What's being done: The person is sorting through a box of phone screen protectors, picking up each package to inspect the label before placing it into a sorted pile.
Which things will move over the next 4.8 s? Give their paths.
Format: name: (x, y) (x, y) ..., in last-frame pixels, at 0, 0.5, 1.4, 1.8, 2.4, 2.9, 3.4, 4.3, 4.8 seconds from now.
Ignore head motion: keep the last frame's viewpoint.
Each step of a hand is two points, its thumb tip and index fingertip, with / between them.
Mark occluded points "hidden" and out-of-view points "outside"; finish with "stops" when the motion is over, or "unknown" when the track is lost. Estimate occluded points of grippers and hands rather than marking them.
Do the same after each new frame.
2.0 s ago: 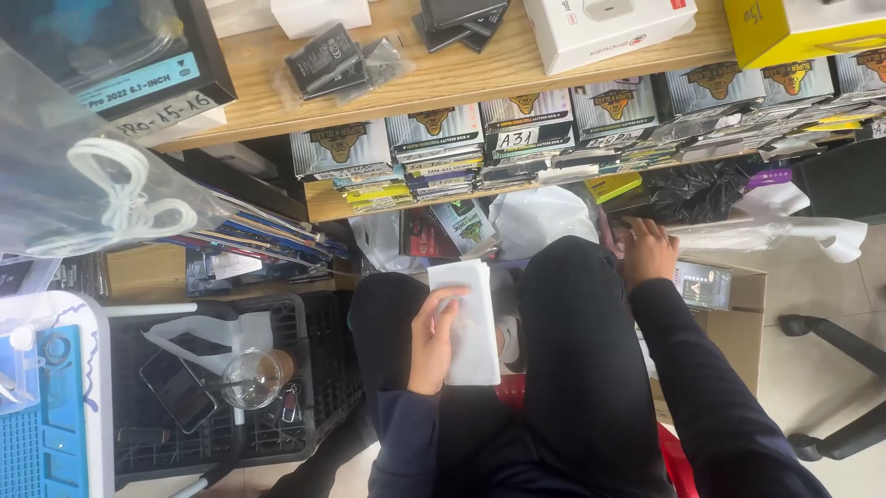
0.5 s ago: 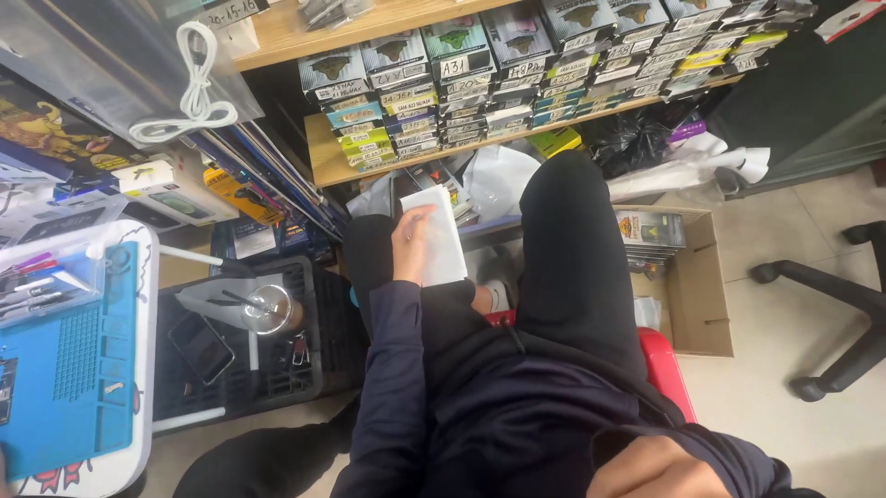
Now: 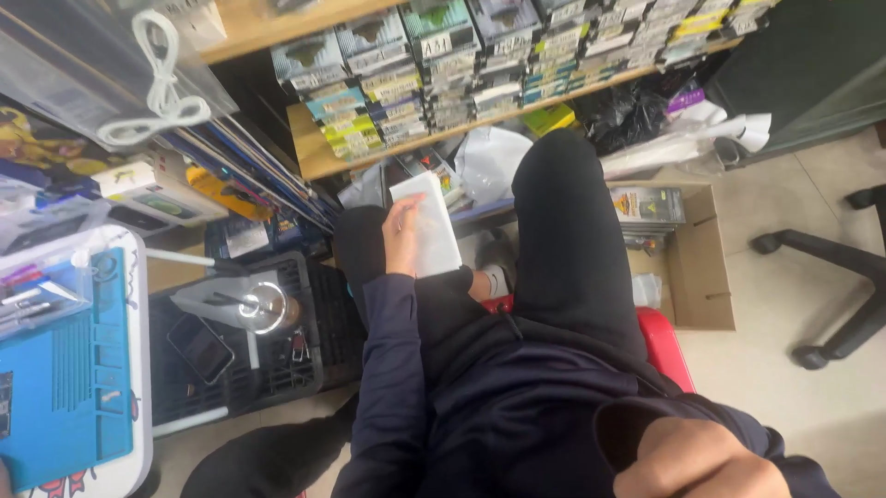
stack of white screen protector sleeves: (429, 225) (436, 223) (448, 218) (454, 214) (461, 214) (445, 213) (436, 204) (408, 179) (412, 183)
left hand: (413, 208)/(425, 202) (417, 207)/(431, 201) (435, 198)/(446, 195) (439, 197)/(454, 196) (443, 194)/(460, 197) (427, 200)/(438, 190) (428, 185)/(417, 177) (425, 185)/(438, 191) (430, 189)/(441, 195)

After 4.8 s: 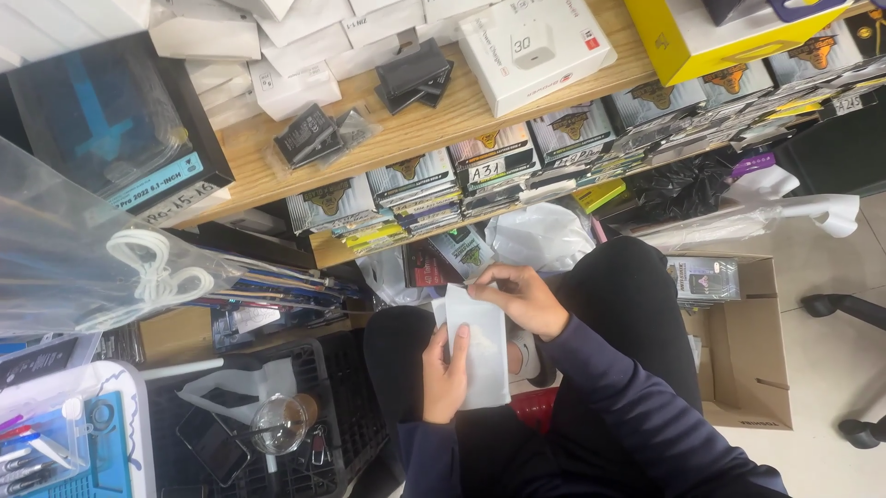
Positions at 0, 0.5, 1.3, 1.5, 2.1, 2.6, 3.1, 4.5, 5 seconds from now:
stack of white screen protector sleeves: (440, 313) (438, 315) (436, 309) (431, 307) (429, 306) (427, 304) (423, 301) hidden hidden
white paper sleeve: (479, 346) (476, 336) (481, 367) (475, 367) (470, 370) (469, 367) (464, 365) hidden hidden
black screen protector with gold logo: hidden (478, 262) (476, 282) (469, 284) (473, 285) (472, 284) (469, 284) (483, 284) (481, 282)
left hand: (463, 329)/(472, 321) (460, 327)/(471, 334) (449, 330)/(459, 326) (442, 328)/(452, 328) (439, 327)/(449, 320) (437, 326)/(447, 323) (437, 325)/(438, 318) unknown
right hand: (470, 289)/(469, 294) (494, 261)/(499, 280) (494, 255)/(500, 252) (476, 286)/(463, 248) (485, 272)/(474, 229) (486, 271)/(474, 226) (490, 269)/(481, 222) (495, 269)/(480, 220) (490, 263)/(474, 223)

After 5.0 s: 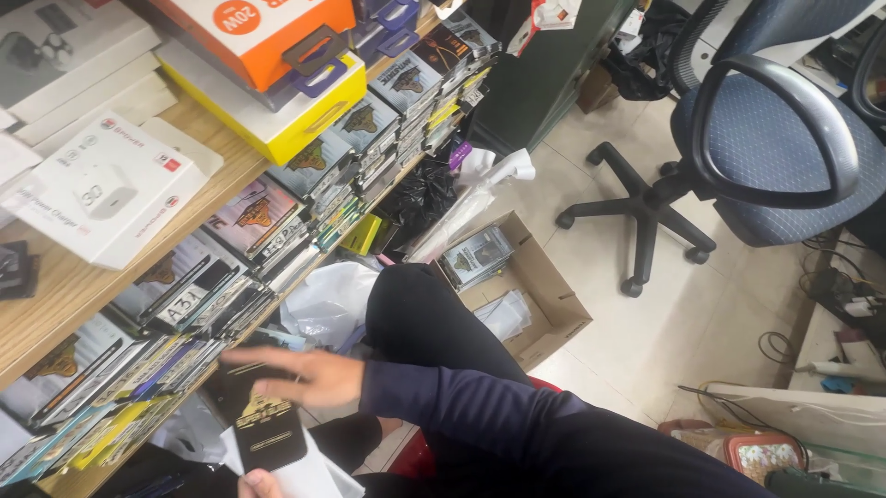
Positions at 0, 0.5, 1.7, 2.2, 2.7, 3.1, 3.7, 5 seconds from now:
stack of white screen protector sleeves: hidden (231, 459) (238, 452) (321, 472) (252, 454) (248, 450) (242, 465) (296, 465)
white paper sleeve: hidden (315, 485) (324, 483) (335, 476) (323, 473) (311, 480) (307, 482) (336, 384)
black screen protector with gold logo: (263, 409) (254, 409) (265, 407) (278, 398) (272, 397) (297, 350) (275, 383) hidden
right hand: (258, 388)/(224, 356) (260, 428)/(223, 423) (264, 390)/(232, 353) (270, 398)/(239, 371) (265, 402)/(256, 395) (307, 345)/(303, 351) (279, 390)/(266, 387) (344, 352)/(321, 326)

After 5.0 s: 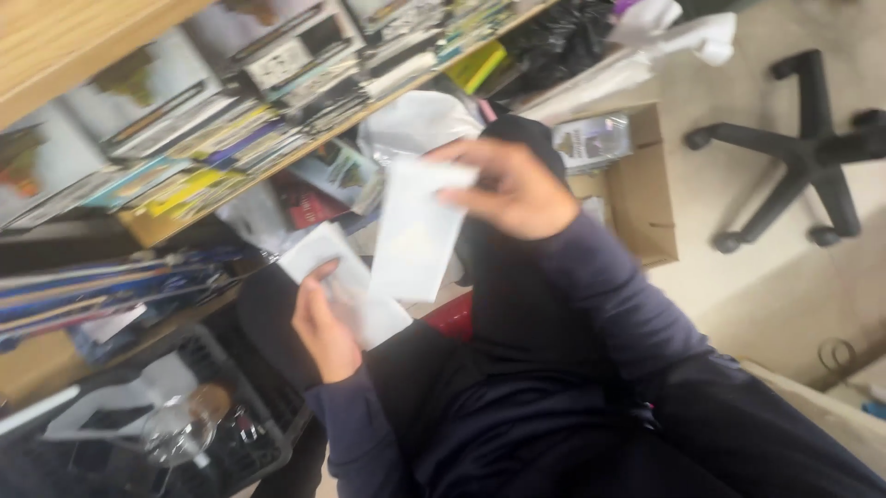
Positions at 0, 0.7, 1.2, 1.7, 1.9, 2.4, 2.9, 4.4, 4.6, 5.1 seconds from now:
stack of white screen protector sleeves: (349, 288) (371, 277) (351, 279) (320, 296) (289, 269) (295, 264) (300, 265) (359, 333) stops
white paper sleeve: (419, 230) (598, 216) hidden hidden hidden hidden hidden hidden hidden hidden
white paper sleeve: hidden hidden hidden (337, 291) (338, 270) (341, 267) (358, 265) (353, 305) stops
left hand: (308, 279)/(336, 267) (347, 270)/(350, 252) (335, 273)/(337, 254) (323, 285)/(290, 264) (327, 281)/(314, 264) (325, 277)/(328, 267) (326, 278)/(330, 265) (320, 283)/(338, 277) (306, 283)/(328, 271) (308, 280)/(331, 270)
right hand: (438, 198)/(420, 157) (612, 224)/(614, 221) (653, 152)/(660, 148) (308, 242)/(317, 232) (332, 218)/(326, 207) (329, 203)/(315, 197) (362, 197)/(366, 216) (343, 190)/(331, 141) (328, 238)/(295, 203) (332, 216)/(305, 163)

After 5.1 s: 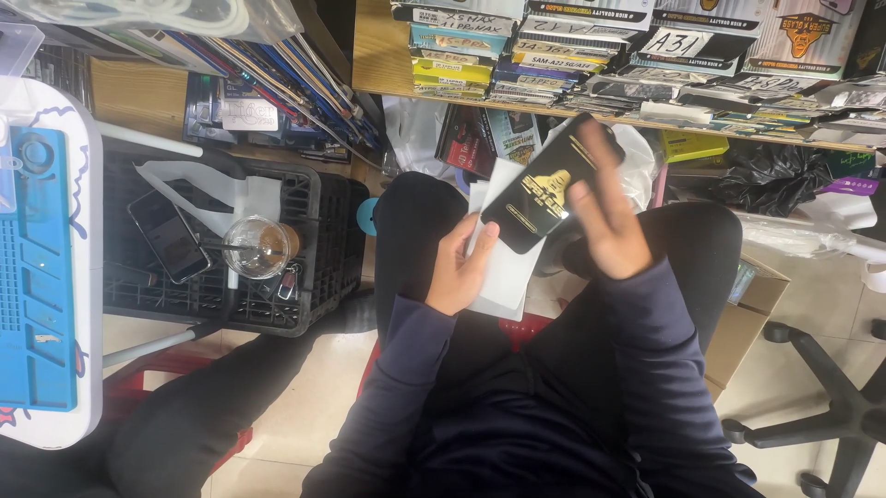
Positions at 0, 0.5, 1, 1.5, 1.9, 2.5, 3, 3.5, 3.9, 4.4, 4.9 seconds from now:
black screen protector with gold logo: (548, 185) (545, 184) (538, 177) (543, 180) (545, 180) (549, 185) (547, 185) (544, 181) (537, 174) (533, 169) (549, 181)
left hand: (498, 219)/(508, 223) (493, 218)/(507, 218) (484, 214)/(502, 216) (486, 218)/(500, 227) (485, 218)/(501, 220) (493, 225)/(508, 219) (492, 224)/(507, 224) (485, 220)/(500, 225) (480, 211)/(500, 220) (477, 209)/(496, 218) (491, 221)/(504, 221)
right hand: (575, 187)/(584, 131) (569, 188)/(587, 129) (570, 190)/(583, 131) (580, 183)/(591, 125) (524, 225)/(504, 189) (559, 195)/(570, 134) (556, 197)/(557, 143) (550, 206)/(540, 157) (526, 229)/(503, 198) (511, 271)/(480, 237) (519, 230)/(509, 182)

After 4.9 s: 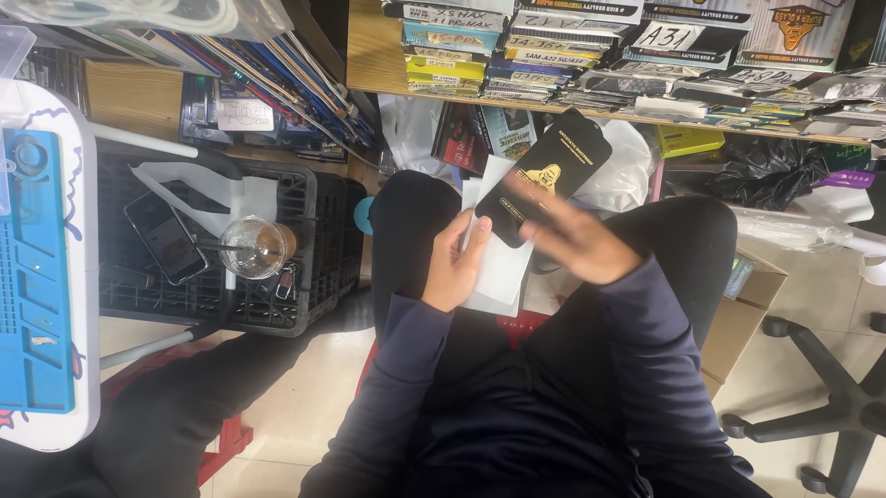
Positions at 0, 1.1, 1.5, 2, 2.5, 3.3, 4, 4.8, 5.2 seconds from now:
stack of white screen protector sleeves: (494, 299) (494, 299) (494, 298) (494, 298) (495, 302) (497, 304) (494, 203) (489, 204) (488, 195)
white paper sleeve: (500, 263) (497, 262) (498, 262) (498, 262) (501, 266) (507, 262) (516, 276) (503, 282) (502, 272)
black screen protector with gold logo: (543, 178) (539, 176) (535, 176) (533, 175) (539, 180) (549, 176) (607, 156) (556, 188) hidden
left hand: (486, 218)/(499, 218) (484, 216)/(499, 213) (484, 218)/(499, 214) (481, 215)/(496, 217) (485, 217)/(500, 220) (514, 230)/(511, 233) (518, 236)/(514, 235) (523, 236)/(523, 241) (498, 219)/(506, 220)
right hand: (514, 227)/(504, 180) (506, 253)/(481, 217) (528, 217)/(526, 159) (555, 194)/(576, 126) (572, 185)/(593, 120) (554, 182)/(556, 148) (610, 173)/(623, 139) (564, 195)/(588, 130) (512, 249)/(507, 219)

